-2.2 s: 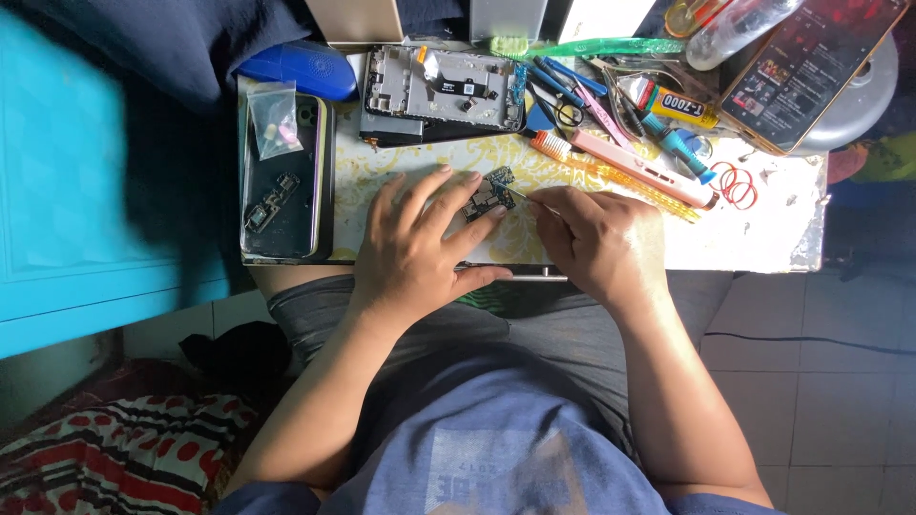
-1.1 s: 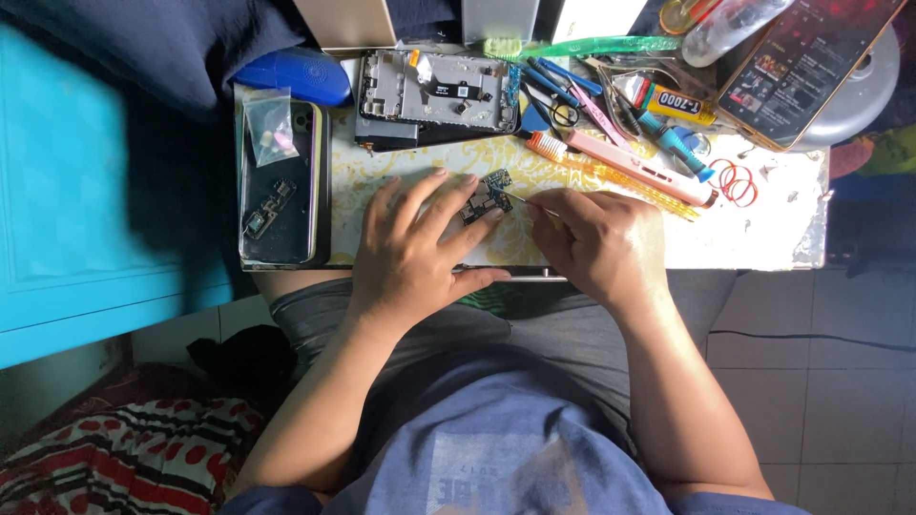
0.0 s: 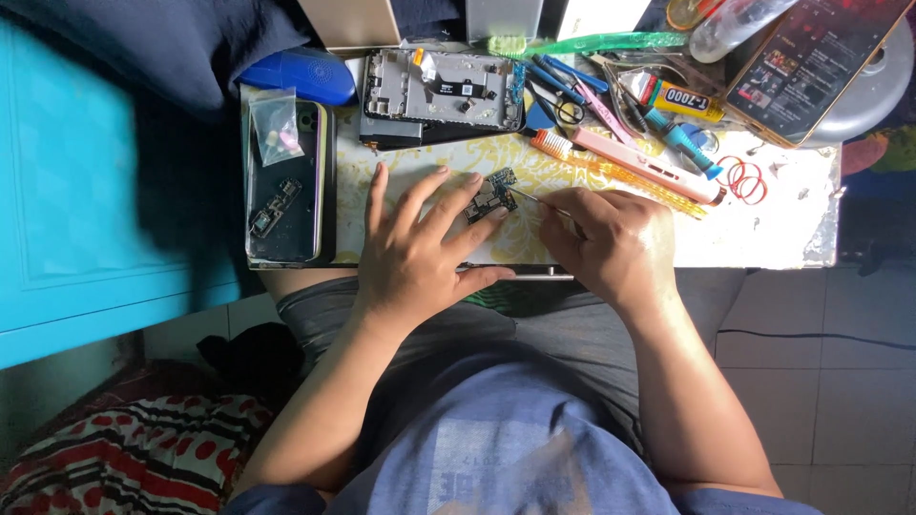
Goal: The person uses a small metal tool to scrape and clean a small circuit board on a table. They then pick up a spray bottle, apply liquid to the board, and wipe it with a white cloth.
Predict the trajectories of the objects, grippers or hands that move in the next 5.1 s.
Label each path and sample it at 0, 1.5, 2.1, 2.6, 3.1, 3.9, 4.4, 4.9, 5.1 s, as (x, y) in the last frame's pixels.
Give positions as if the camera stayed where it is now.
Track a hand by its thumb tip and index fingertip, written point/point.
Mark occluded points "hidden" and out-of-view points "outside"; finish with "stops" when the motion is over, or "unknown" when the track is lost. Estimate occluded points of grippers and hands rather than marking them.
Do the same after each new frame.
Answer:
small circuit board: (491, 195) (491, 195) (491, 195) (491, 195) (486, 196) (507, 196) (524, 188) stops
left hand: (521, 270)/(506, 214) (518, 270)/(507, 210) (519, 270)/(507, 212) (520, 271)/(507, 213) (518, 274)/(509, 211) (515, 276)/(502, 225) (520, 268)/(537, 210) (522, 256)/(540, 206) (515, 253)/(539, 207)

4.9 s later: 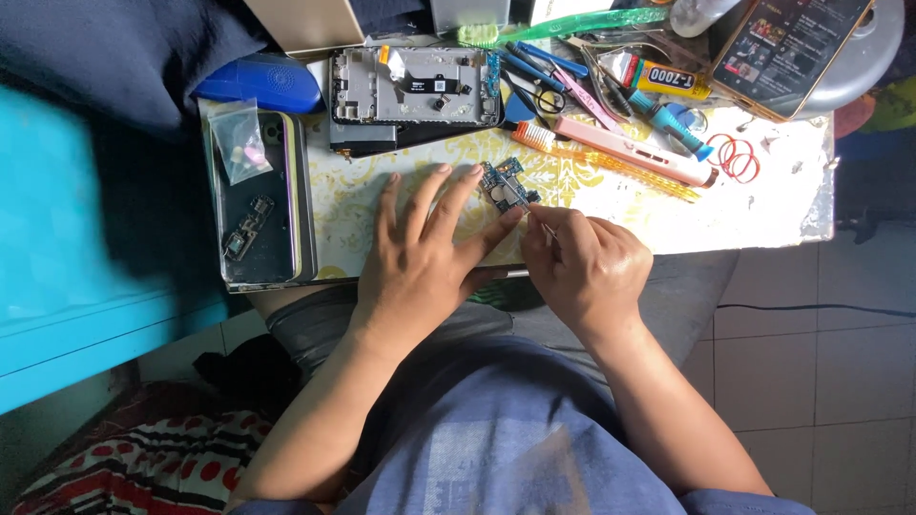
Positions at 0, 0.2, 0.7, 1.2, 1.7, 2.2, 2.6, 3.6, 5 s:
left hand: (511, 260)/(525, 207) (503, 256)/(524, 208) (498, 258)/(515, 207) (496, 251)/(508, 214) (491, 252)/(504, 215) (496, 271)/(508, 216) (493, 274)/(507, 216) (498, 276)/(509, 215) (499, 276)/(518, 209)
right hand: (533, 215)/(540, 218) (532, 216)/(539, 216) (541, 214)/(540, 214) (538, 215)/(543, 217) (539, 215)/(541, 216) (550, 214)/(549, 215) (547, 212)/(549, 211) (552, 216)/(555, 213) (555, 208)/(561, 208)

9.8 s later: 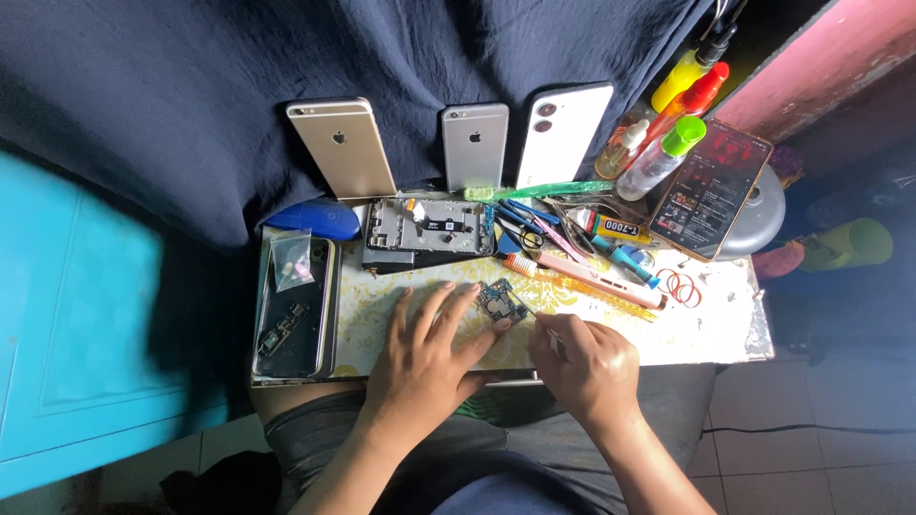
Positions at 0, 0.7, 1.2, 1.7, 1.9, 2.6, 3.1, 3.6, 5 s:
thin metal scraping tool: (534, 313) (535, 311) (553, 307) (433, 423) (417, 410) (499, 402) (692, 281) hidden (467, 380)
orange toothbrush: (578, 289) (578, 289) (578, 289) (578, 289) (578, 289) (578, 289) (578, 289) (578, 289) (539, 387)
left hand: (488, 381)/(507, 321) (488, 380)/(506, 322) (504, 397)/(494, 316) (409, 415)/(428, 417) (375, 404)/(396, 402) (449, 367)/(471, 358) (458, 331)/(458, 325) (460, 350)/(472, 342) (452, 418)/(486, 416)
right hand: (541, 323)/(546, 325) (546, 328)/(549, 326) (570, 321)/(566, 326) (468, 434)/(474, 469) (449, 425)/(473, 442) (533, 401)/(539, 404) (720, 320)/(722, 326) (692, 322)/(698, 326) (562, 404)/(560, 391)

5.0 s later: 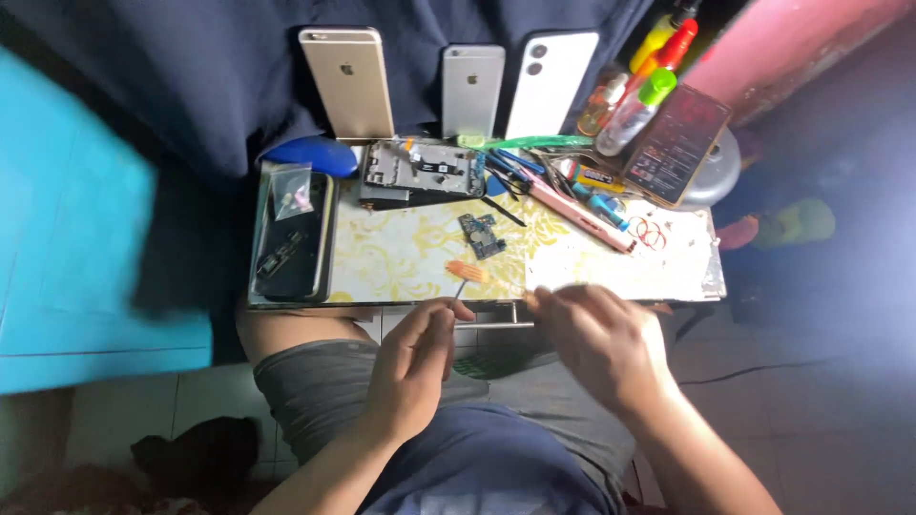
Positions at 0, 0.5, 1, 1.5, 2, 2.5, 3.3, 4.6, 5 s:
thin metal scraping tool: (459, 290) (451, 297) (438, 280) (449, 286) hidden hidden hidden (657, 227) (657, 227)
orange toothbrush: (524, 293) (533, 289) (538, 281) (551, 251) (697, 285) (632, 252) (536, 204) stops
left hand: (446, 320)/(475, 325) (432, 328)/(454, 351) (428, 313)/(430, 293) (436, 303)/(440, 289) (607, 209)/(604, 222) (602, 176)/(599, 164) (567, 283)/(552, 239) (387, 275)/(386, 267) (428, 286)/(433, 275)
right hand: (543, 308)/(543, 294) (552, 286)/(566, 291) (546, 283)/(555, 278) (567, 261)/(571, 249) (706, 300)/(714, 293) (661, 303)/(660, 290) (701, 269)/(692, 263) (538, 159)/(539, 151) (531, 160)/(528, 160)

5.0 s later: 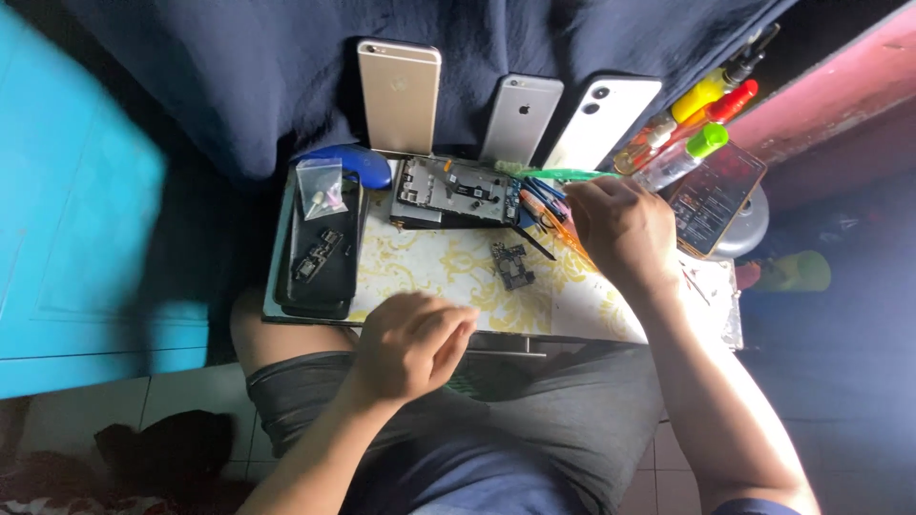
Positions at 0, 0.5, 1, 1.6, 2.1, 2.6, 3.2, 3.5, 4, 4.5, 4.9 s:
small circuit board: (511, 265) (511, 265) (511, 265) (511, 265) (511, 265) (509, 275) (502, 276) (488, 279) (501, 271) (508, 279) (515, 280)
clear spray bottle with green cap: (681, 157) (681, 157) (674, 164) (577, 310) (371, 375) (431, 328) (452, 277) (450, 264) (479, 255) (487, 252) hidden
left hand: (471, 326)/(475, 314) (504, 288)/(493, 265) (501, 289)/(487, 271) (562, 309)/(579, 296) (407, 379)/(388, 358) (466, 338)/(449, 314) (481, 285)/(477, 266) (478, 274)/(471, 255) (488, 266)/(487, 257) (502, 273)/(498, 264) (504, 286)/(501, 276)
right hand: (574, 199)/(572, 199) (671, 176)/(671, 168) (692, 131)/(736, 132) (567, 294)/(600, 297) (577, 273)/(586, 272) (515, 295)/(534, 280) (500, 299)/(519, 272) (503, 281)/(506, 267) (522, 267)/(520, 255) (531, 264)/(526, 259) (528, 261)/(524, 255)

